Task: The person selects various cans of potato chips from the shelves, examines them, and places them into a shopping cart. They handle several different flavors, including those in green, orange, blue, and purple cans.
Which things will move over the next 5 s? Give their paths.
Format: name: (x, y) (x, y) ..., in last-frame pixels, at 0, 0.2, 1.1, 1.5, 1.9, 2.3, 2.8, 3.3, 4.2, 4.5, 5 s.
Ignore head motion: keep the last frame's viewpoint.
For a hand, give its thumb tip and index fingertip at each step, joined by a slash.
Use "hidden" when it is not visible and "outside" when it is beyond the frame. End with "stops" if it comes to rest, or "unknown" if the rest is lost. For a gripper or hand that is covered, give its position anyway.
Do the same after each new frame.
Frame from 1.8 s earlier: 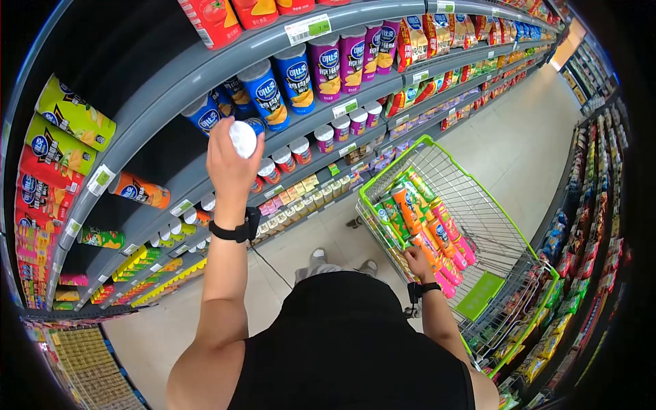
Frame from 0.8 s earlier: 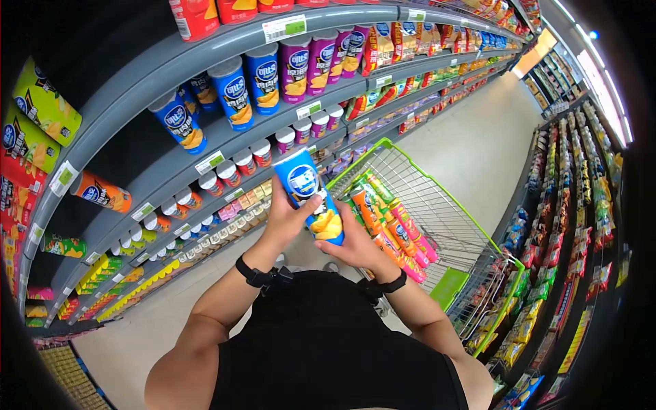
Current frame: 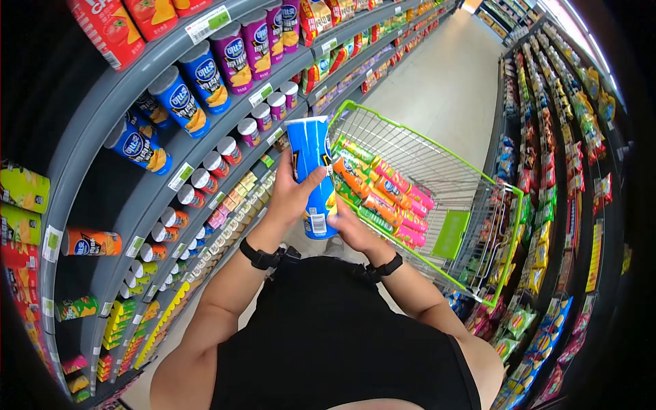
blue potato chip can: (314, 178) (321, 184) (295, 232) (263, 225) (249, 211) (310, 175) (391, 203) (390, 196) (375, 189) (384, 188) (373, 184)
left hand: (327, 169)/(311, 145) (329, 173)/(317, 148) (305, 243)/(312, 201) (266, 218)/(265, 189) (265, 219)/(252, 191) (288, 193)/(287, 181) (337, 205)/(333, 196) (336, 209)/(332, 198) (206, 150)/(185, 142) (175, 166)/(162, 164) (126, 151)/(118, 143)
right hand: (326, 216)/(316, 192) (347, 197)/(310, 203) (287, 264)/(284, 242) (264, 263)/(262, 238) (254, 243)/(264, 213) (318, 204)/(323, 175) (395, 221)/(400, 204) (389, 200)/(390, 191) (365, 171)/(380, 154) (373, 189)/(386, 170) (321, 180)/(329, 157)

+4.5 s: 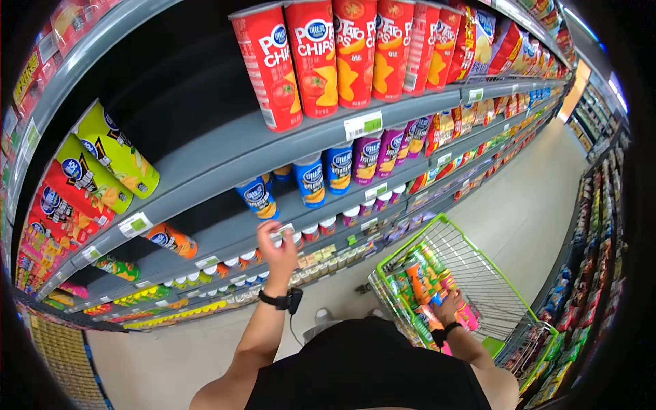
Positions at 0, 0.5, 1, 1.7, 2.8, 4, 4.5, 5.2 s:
blue potato chip can: hidden hidden hidden (227, 251) (367, 263) (392, 274) (375, 270) (423, 345)
left hand: (288, 229)/(277, 223) (240, 185)/(234, 172) (253, 183)/(245, 168) (247, 247)/(222, 234) (373, 272)/(370, 248) (389, 272)/(391, 257) (383, 272)/(383, 258) (412, 279)/(413, 273)
right hand: (433, 302)/(451, 289) (397, 285)/(412, 268) (393, 285)/(400, 273) (370, 279)/(369, 273) (382, 291)/(378, 268) (375, 295)/(375, 275) (385, 294)/(377, 275) (442, 348)/(443, 341)

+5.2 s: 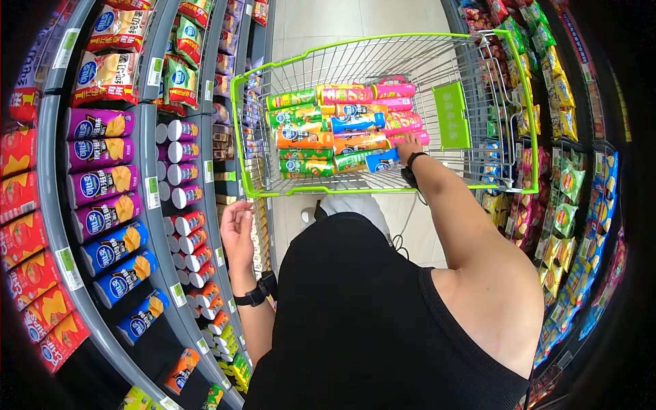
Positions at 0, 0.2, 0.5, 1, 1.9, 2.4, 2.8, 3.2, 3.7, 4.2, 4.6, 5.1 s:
blue potato chip can: (386, 160) (374, 155) (354, 135) (359, 127) (351, 123) (362, 130) stops
blue potato chip can: (125, 278) (125, 278) (125, 278) (125, 278) (123, 281) (159, 308) (196, 288) (209, 278) (212, 269) (225, 215) (230, 229) (223, 227)
left hand: (249, 212)/(246, 204) (261, 207)/(257, 200) (272, 206)/(268, 198) (250, 228)/(243, 220) (139, 268)/(129, 285) (163, 289)/(143, 306) (225, 295)/(199, 274) (233, 289)/(219, 264) (237, 295)/(228, 254) (257, 246)/(229, 228) (240, 264)/(246, 232) (226, 258)/(235, 232)
right hand: (400, 153)/(395, 144) (394, 153)/(389, 140) (372, 131)/(370, 121) (346, 146)/(362, 125) (337, 154)/(343, 125) (299, 161)/(298, 130) (215, 288)/(189, 264) (214, 291)/(190, 264) (219, 283)/(200, 261) (216, 224)/(216, 197) (226, 235)/(211, 222) (222, 232)/(212, 218)

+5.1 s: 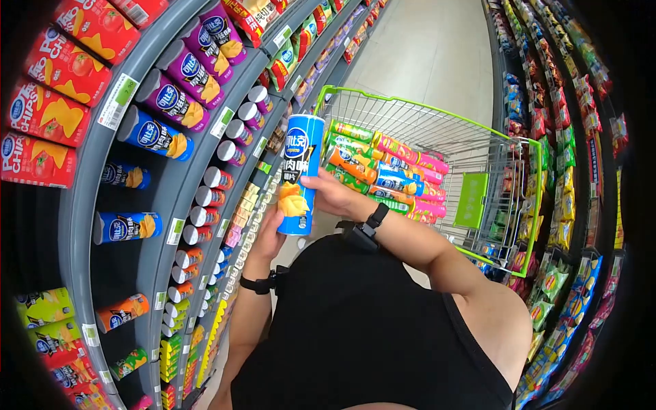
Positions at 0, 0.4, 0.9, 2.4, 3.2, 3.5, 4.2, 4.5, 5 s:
blue potato chip can: (300, 175) (317, 169) (369, 148) (354, 142) stops
blue potato chip can: (126, 176) (126, 176) (126, 176) (126, 176) (139, 176) (136, 180) (204, 205) (241, 215) (260, 209)
left hand: (277, 208)/(291, 194) (305, 201)/(315, 200) (346, 211)/(344, 202) (297, 229)/(294, 220) (237, 286)/(233, 278) (235, 286)/(231, 278) (235, 265)/(226, 246) (247, 263)/(237, 231) (260, 247)/(264, 222)
right hand: (299, 178)/(287, 166) (320, 172)/(305, 165) (362, 154)/(379, 145) (285, 155)/(282, 150) (123, 178)/(119, 164) (120, 181)/(115, 170) (199, 223)/(198, 187) (226, 223)/(233, 197) (245, 195)/(239, 187)

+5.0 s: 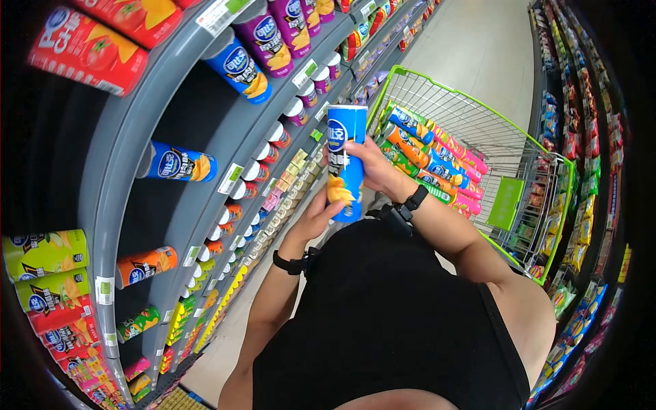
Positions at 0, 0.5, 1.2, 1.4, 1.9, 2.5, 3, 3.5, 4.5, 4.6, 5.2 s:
blue potato chip can: (345, 164) (369, 158) (394, 151) (401, 155) (414, 143) (419, 118) (400, 118) (397, 119) (408, 117) stops
left hand: (342, 203)/(342, 180) (366, 182)/(382, 174) (406, 160)/(410, 159) (410, 169)/(406, 163) (446, 162)/(432, 154) (424, 182)/(418, 177) (424, 182)/(419, 176) (423, 184)/(420, 176) (397, 158)/(392, 144) (372, 143)/(365, 131) (262, 91)/(220, 86)
right hand: (344, 144)/(330, 137) (389, 128)/(367, 126) (426, 124)/(410, 119) (440, 130)/(420, 122) (448, 131)/(432, 129) (433, 125)/(436, 108) (414, 119)/(417, 110) (411, 111)/(414, 112) (414, 124)/(418, 112) (402, 131)/(407, 118) (395, 163)/(397, 155)

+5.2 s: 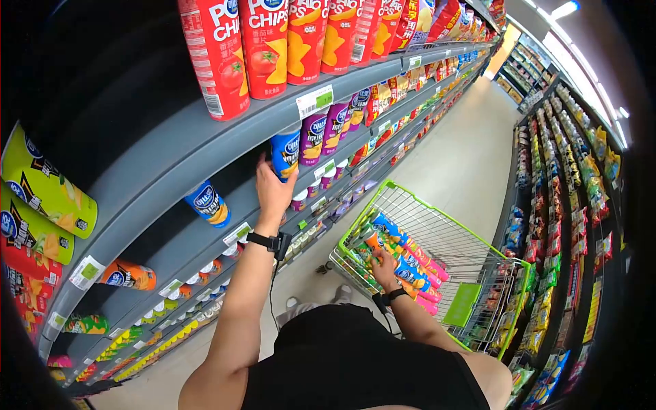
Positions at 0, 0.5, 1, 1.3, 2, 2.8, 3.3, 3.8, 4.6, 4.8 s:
blue potato chip can: (286, 153) (312, 227) (316, 272) (336, 244) (401, 252) (420, 235) (427, 260) (419, 257) (427, 250) (427, 250)
left hand: (295, 172)/(264, 153) (295, 222)/(288, 197) (303, 296)/(319, 279) (328, 280)/(313, 257) (386, 287)/(381, 251) (398, 253)/(391, 254) (390, 283)/(383, 273) (402, 279)/(395, 270) (390, 271)/(386, 263) (376, 264)/(374, 254)
right hand: (372, 260)/(375, 254) (350, 264)/(350, 257) (342, 253)/(303, 250) (352, 224)/(334, 225) (426, 238)/(408, 230) (431, 230)/(415, 220) (419, 262)/(426, 249) (410, 259)/(417, 247) (421, 256)/(434, 249) (421, 235)/(425, 229)

